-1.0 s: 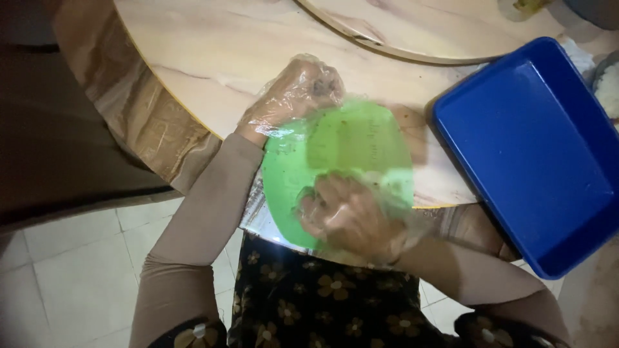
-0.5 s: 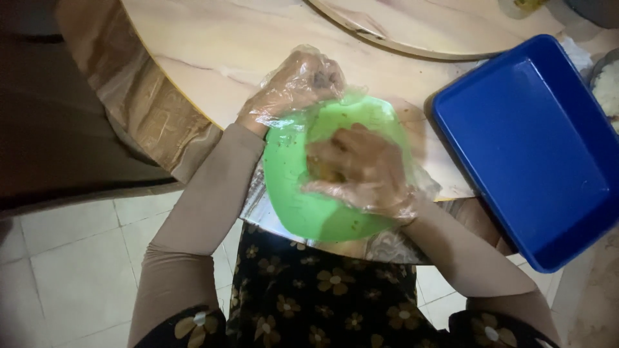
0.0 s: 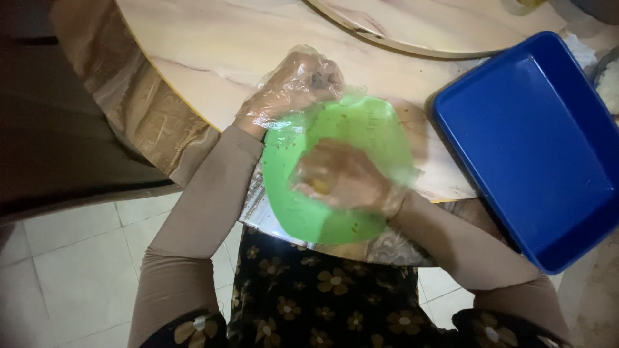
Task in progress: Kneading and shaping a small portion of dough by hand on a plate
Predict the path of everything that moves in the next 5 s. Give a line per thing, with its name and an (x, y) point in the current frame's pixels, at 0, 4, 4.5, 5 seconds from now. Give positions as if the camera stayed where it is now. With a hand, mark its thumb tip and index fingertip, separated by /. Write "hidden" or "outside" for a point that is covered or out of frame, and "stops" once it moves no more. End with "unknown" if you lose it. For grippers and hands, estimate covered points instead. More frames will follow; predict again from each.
orange-brown dough lump: (322, 183) (319, 191) (331, 206) (335, 175)
right hand: (317, 190)/(294, 171) (307, 178)/(312, 177) (371, 217)/(324, 181) (308, 191)/(320, 175)

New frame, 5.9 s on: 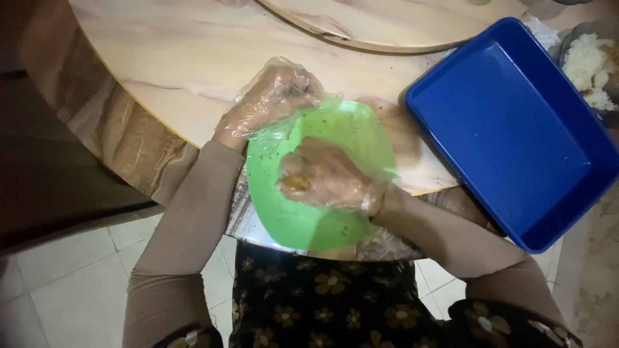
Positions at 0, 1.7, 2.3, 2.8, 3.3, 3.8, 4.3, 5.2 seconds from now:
orange-brown dough lump: (300, 182) (322, 192) (333, 187) (343, 182) (343, 167) (339, 183) (326, 195) (338, 182)
left hand: (325, 102)/(316, 107) (328, 147)/(329, 135) (353, 195)/(346, 180) (379, 202)/(364, 180) (367, 182)/(336, 169) (360, 180)/(333, 136) (282, 98)/(264, 94) (347, 176)/(363, 149)
right hand: (278, 177)/(285, 174) (332, 123)/(340, 147) (344, 107)/(331, 106) (344, 102)/(333, 100) (346, 103)/(331, 103) (337, 116)/(327, 107) (298, 207)/(296, 182) (377, 132)/(361, 141)

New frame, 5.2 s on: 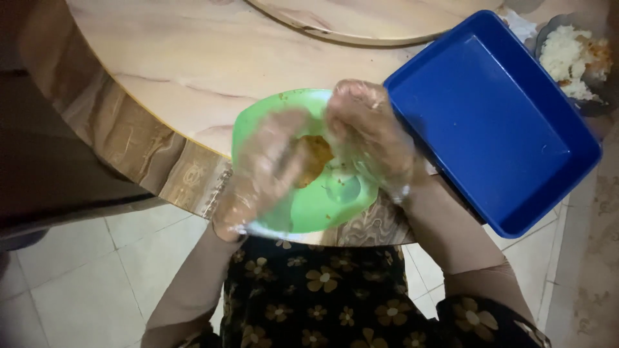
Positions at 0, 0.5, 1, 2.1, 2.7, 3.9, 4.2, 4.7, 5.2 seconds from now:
orange-brown dough lump: (309, 159) (318, 161) (325, 163) (290, 152) hidden (291, 157) (289, 174) (289, 178) (290, 181)
left hand: (318, 155)/(331, 127) (337, 171)/(332, 155) (333, 156)/(316, 158) (291, 97)/(294, 88) (298, 99)/(298, 94) stops
right hand: (339, 107)/(327, 118) (353, 60)/(345, 73) (312, 98)/(309, 81) (277, 169)/(281, 138) (265, 172)/(271, 163) (267, 164)/(274, 160) (259, 190)/(262, 169) (268, 171)/(276, 158) (270, 200)/(271, 164)

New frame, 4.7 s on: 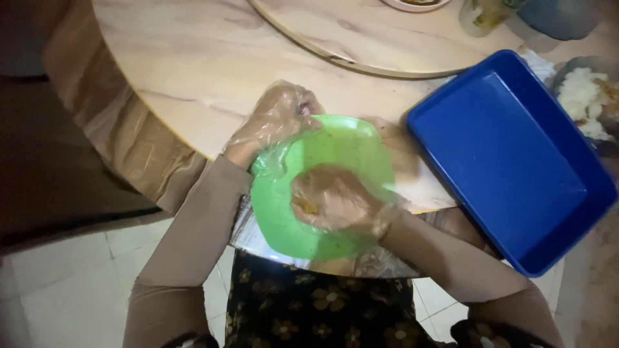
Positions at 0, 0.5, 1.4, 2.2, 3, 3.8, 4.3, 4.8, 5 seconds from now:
orange-brown dough lump: (309, 205) (313, 209) (323, 198) (326, 168) (335, 198) (344, 193) stops
left hand: (320, 126)/(316, 119) (320, 123)/(316, 117) (318, 123)/(318, 116) (312, 114)/(313, 118) (359, 182)/(345, 156) (365, 211)/(358, 180) (345, 200)/(356, 188) (348, 191)/(347, 182) (358, 210)/(350, 184)
right hand: (290, 196)/(298, 183) (292, 228)/(295, 191) (299, 209)/(299, 188) (303, 193)/(300, 155) (350, 120)/(331, 120) (350, 123)/(329, 122) (350, 116)/(330, 116) stops

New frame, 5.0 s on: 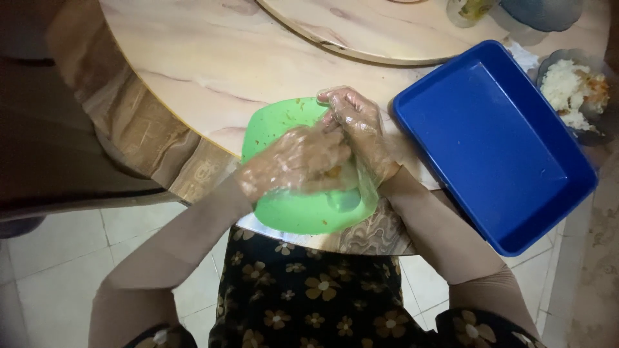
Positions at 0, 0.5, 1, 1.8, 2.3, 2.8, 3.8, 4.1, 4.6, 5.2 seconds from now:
orange-brown dough lump: (329, 169) (329, 158) (328, 157) (299, 158) (297, 164) (289, 163) (303, 158) (308, 146) (292, 183) (307, 153)
left hand: (342, 186)/(336, 163) (361, 178)/(320, 128) (355, 182)/(338, 130) (273, 180)/(265, 110) (285, 176)/(270, 110) (271, 165)/(245, 100) (279, 164)/(255, 101) (284, 163)/(259, 101) (269, 155)/(254, 101) (263, 160)/(257, 108)
right hand: (332, 95)/(319, 94) (332, 94)/(320, 92) (330, 98)/(319, 92) (282, 162)/(292, 156) (290, 177)/(293, 160) (280, 168)/(282, 157) (311, 141)/(311, 147) (284, 168)/(286, 127) (286, 178)/(261, 152) (285, 169)/(290, 142)

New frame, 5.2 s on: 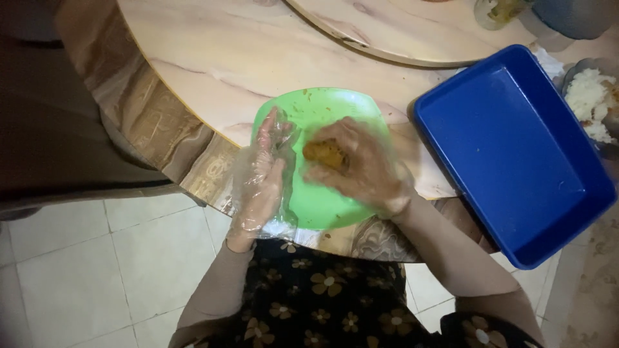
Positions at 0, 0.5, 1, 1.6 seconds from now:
orange-brown dough lump: (325, 155) (300, 154) (311, 145) (339, 179)
left hand: (278, 158)/(276, 104) (278, 142)/(265, 96) (249, 118)/(219, 89) (344, 181)/(355, 151)
right hand: (301, 170)/(308, 141) (291, 172)/(280, 143) (293, 168)/(299, 137) (362, 99)/(349, 94)

